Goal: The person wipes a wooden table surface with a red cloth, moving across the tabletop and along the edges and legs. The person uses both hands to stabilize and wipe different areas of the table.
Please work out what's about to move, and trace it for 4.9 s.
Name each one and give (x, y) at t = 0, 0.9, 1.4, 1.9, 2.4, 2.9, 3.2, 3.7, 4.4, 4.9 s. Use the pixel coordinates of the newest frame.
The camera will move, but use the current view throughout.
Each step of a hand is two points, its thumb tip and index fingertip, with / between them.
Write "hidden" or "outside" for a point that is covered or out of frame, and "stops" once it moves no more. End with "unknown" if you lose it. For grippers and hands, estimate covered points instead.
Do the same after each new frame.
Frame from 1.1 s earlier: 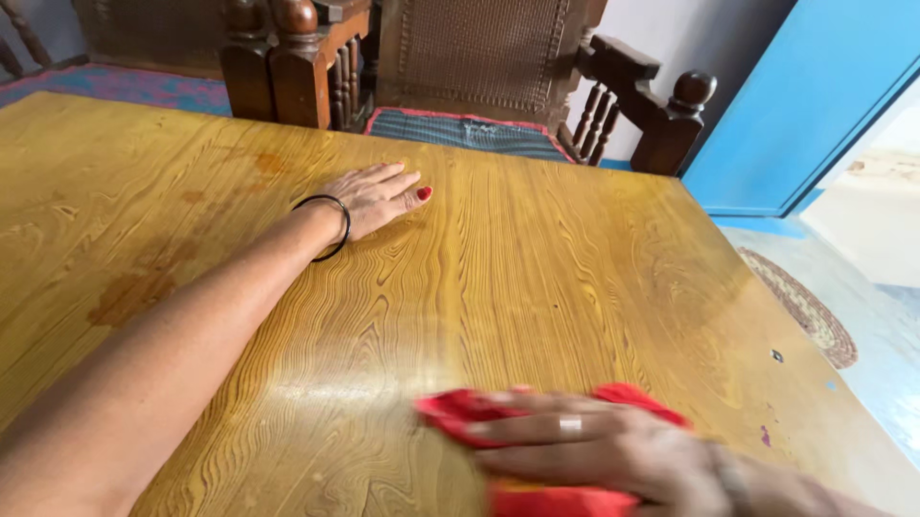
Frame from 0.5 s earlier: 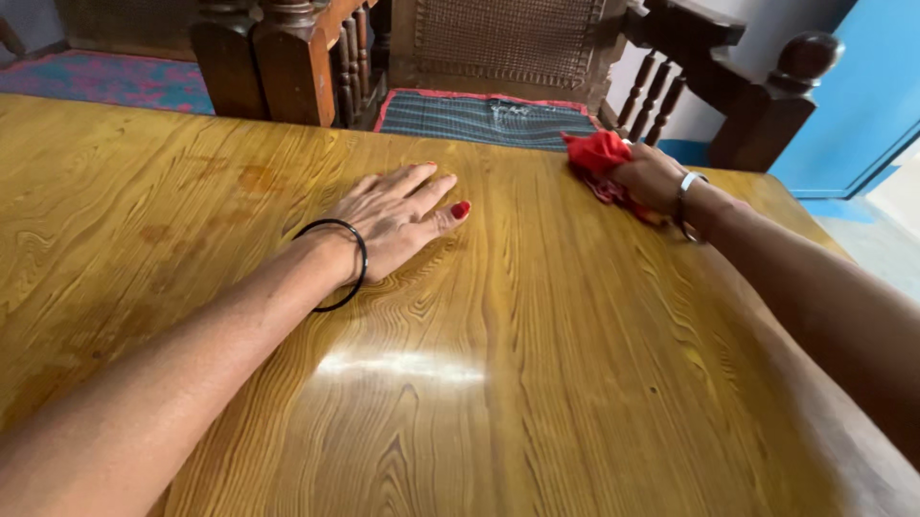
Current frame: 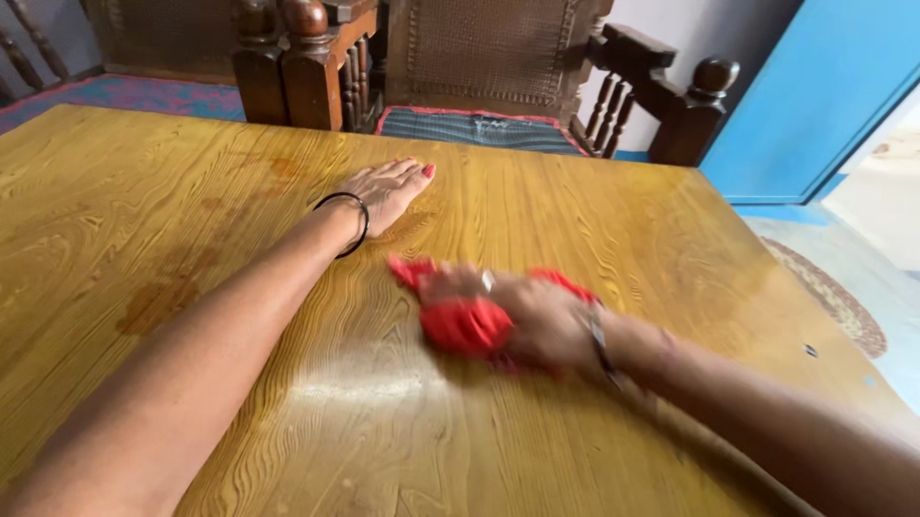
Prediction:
red cloth: (474, 316) (533, 156) (638, 462) (669, 183) (570, 283) (746, 270) (682, 166) (778, 275) (695, 164) (801, 279)
left hand: (427, 174)/(414, 158) (437, 179)/(422, 157) (484, 222)/(450, 176) (588, 208)/(561, 167) (585, 175)/(560, 144) (595, 232)/(569, 184) (594, 226)/(575, 181) stops
right hand: (491, 350)/(434, 294) (519, 176)/(527, 180) (658, 503)/(578, 432) (669, 203)/(662, 199) (570, 305)/(539, 264) (754, 296)/(749, 296) (677, 171)/(698, 158) (762, 313)/(760, 299) (686, 188)/(699, 193) (787, 295)/(789, 284)

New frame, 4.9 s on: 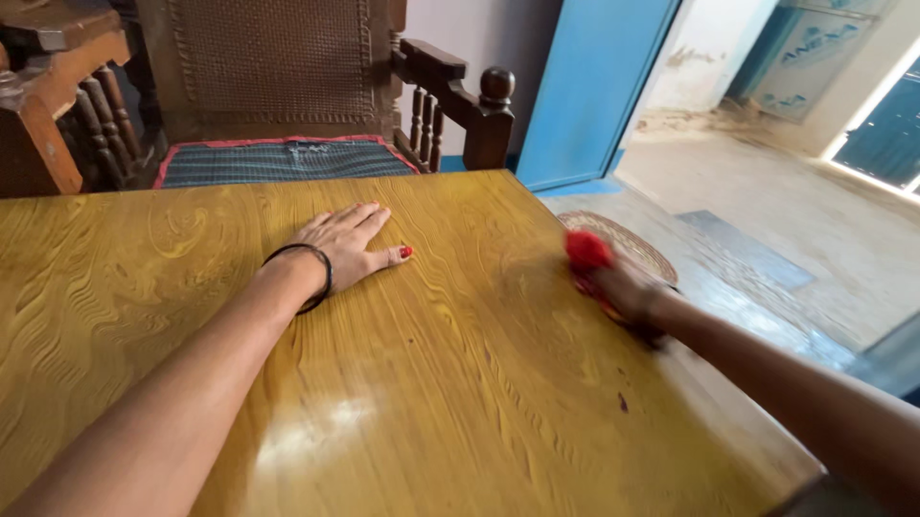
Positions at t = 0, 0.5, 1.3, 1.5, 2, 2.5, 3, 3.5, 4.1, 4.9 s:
red cloth: (589, 258) (553, 223) (333, 224) (189, 288) (179, 194) (148, 214) (159, 237) outside (206, 275) outside
left hand: (407, 253)/(384, 209) (406, 248)/(380, 203) (301, 178)/(330, 203) (183, 249)/(192, 265) (266, 193)/(239, 215) (146, 215)/(149, 227) (199, 251)/(186, 258) outside (223, 291)/(202, 283) outside
right hand: (582, 275)/(583, 264) (554, 239)/(551, 245) (326, 202)/(323, 223) (218, 163)/(182, 205) (372, 199)/(373, 180) (387, 197)/(393, 177) (380, 195)/(395, 180) (385, 189)/(397, 172) (221, 225)/(211, 196) (194, 212)/(193, 183)

